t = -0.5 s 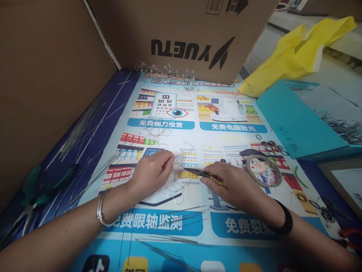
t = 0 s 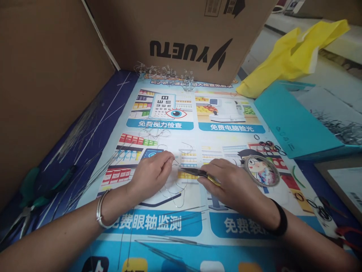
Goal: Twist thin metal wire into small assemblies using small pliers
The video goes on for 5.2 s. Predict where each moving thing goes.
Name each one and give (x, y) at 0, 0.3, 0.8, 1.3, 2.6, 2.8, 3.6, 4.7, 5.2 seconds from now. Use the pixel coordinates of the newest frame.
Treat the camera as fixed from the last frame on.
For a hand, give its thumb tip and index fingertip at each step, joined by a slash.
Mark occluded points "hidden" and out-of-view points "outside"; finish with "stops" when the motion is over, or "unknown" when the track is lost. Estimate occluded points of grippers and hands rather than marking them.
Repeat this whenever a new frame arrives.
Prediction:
yellow-handled needle-nose pliers: (202, 174) (204, 174) (203, 173) (202, 170) (202, 164) (202, 166) (201, 164) (195, 160) (192, 159)
thin looped wire assembly: (178, 181) (178, 181) (180, 175) (178, 172) (175, 169) (175, 170) (177, 171) (173, 172) (172, 170)
left hand: (171, 160)/(174, 162) (169, 160)/(174, 162) (176, 165)/(179, 165) (173, 160)/(177, 161) (168, 154)/(170, 157) (167, 156)/(170, 158) (169, 156)/(170, 160) (167, 155)/(169, 157) (167, 153)/(168, 156)
right hand: (201, 178)/(201, 174) (205, 177)/(205, 175) (206, 177)/(208, 175) (204, 173)/(207, 173) (203, 166)/(207, 167) (202, 168)/(206, 169) (202, 166)/(206, 167) (196, 161)/(202, 162) (193, 161)/(198, 160)

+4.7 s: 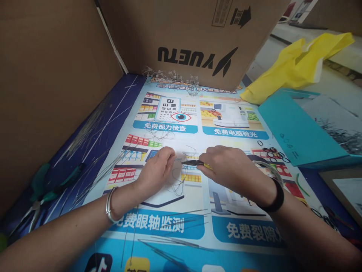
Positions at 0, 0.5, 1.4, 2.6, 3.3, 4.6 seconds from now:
yellow-handled needle-nose pliers: (199, 163) (197, 162) (197, 165) (196, 164) (191, 161) (192, 163)
left hand: (172, 156)/(174, 159) (172, 155)/(173, 158) (174, 159)/(176, 162) (172, 154)/(173, 157) stops

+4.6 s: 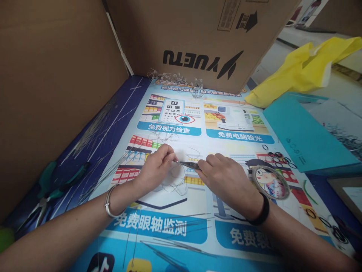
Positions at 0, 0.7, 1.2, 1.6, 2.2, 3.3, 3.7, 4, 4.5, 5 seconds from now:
yellow-handled needle-nose pliers: (195, 165) (191, 180) (193, 176) (193, 175) (192, 175) (192, 176) (196, 171) (198, 169) (203, 165) (197, 170)
thin looped wire assembly: (177, 173) (176, 172) (177, 174) (177, 173) (177, 174) (174, 170) (174, 171) (176, 173) (177, 183) (187, 183)
left hand: (173, 154)/(176, 159) (170, 154)/(173, 156) (172, 157)/(175, 158) (173, 158)/(176, 158) (173, 157)/(175, 158) (169, 151)/(170, 153) (171, 150)/(172, 153) (172, 150)/(173, 157) (177, 155)/(175, 160) (181, 164)/(181, 167)
right hand: (201, 169)/(204, 172) (194, 178)/(192, 191) (195, 174)/(193, 190) (195, 173)/(193, 190) (194, 174)/(192, 189) (194, 180)/(199, 191) (197, 172)/(200, 188) (198, 170)/(201, 186) (199, 169)/(202, 179) (192, 176)/(194, 182)

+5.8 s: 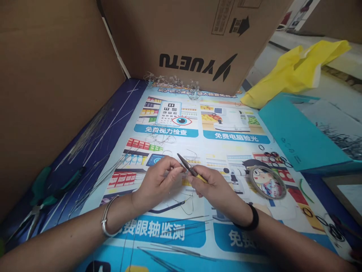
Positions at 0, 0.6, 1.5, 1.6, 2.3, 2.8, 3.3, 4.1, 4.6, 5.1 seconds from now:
yellow-handled needle-nose pliers: (193, 172) (192, 171) (198, 172) (198, 172) (195, 172) (194, 171) (197, 168) (201, 166) (191, 176) (192, 176)
thin looped wire assembly: (185, 187) (185, 187) (177, 180) (177, 180) (177, 179) (176, 179) (181, 177) (181, 179) (183, 167) (184, 166)
left hand: (180, 168)/(182, 170) (182, 175)/(186, 176) (174, 165)/(176, 167) (174, 164)/(175, 167) (173, 162)/(173, 165) (172, 162)/(172, 164) (176, 164)/(180, 165) (178, 164)/(180, 168) (176, 162)/(179, 162) (177, 163)/(180, 163)
right hand: (189, 177)/(194, 185) (188, 177)/(192, 183) (197, 177)/(199, 174) (198, 178)/(201, 175) (199, 175)/(202, 175) (198, 176)/(201, 176) (202, 171)/(203, 170) (200, 169)/(202, 168) (193, 178)/(192, 192) (194, 177)/(191, 190)

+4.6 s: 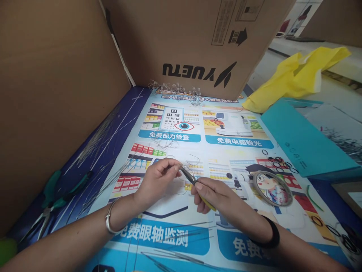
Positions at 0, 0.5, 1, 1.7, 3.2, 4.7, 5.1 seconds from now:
yellow-handled needle-nose pliers: (193, 181) (194, 180) (194, 182) (192, 183) (201, 171) stops
thin looped wire assembly: (186, 172) (186, 171) (186, 171) (186, 172) (182, 178) (184, 184) (184, 181)
right hand: (195, 183)/(194, 197) (196, 181)/(194, 195) (195, 182)/(192, 197) (193, 184)/(189, 199) (200, 176)/(204, 173) (198, 178)/(202, 179) (199, 178)/(202, 177)

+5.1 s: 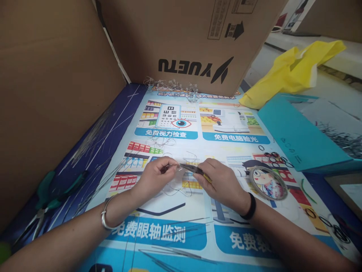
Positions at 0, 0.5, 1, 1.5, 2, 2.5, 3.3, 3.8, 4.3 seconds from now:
left hand: (177, 168)/(179, 168) (175, 170)/(176, 172) (174, 169)/(176, 172) (174, 170)/(176, 172) (176, 168)/(179, 170) (176, 170)/(179, 171) (176, 171)/(179, 176) stops

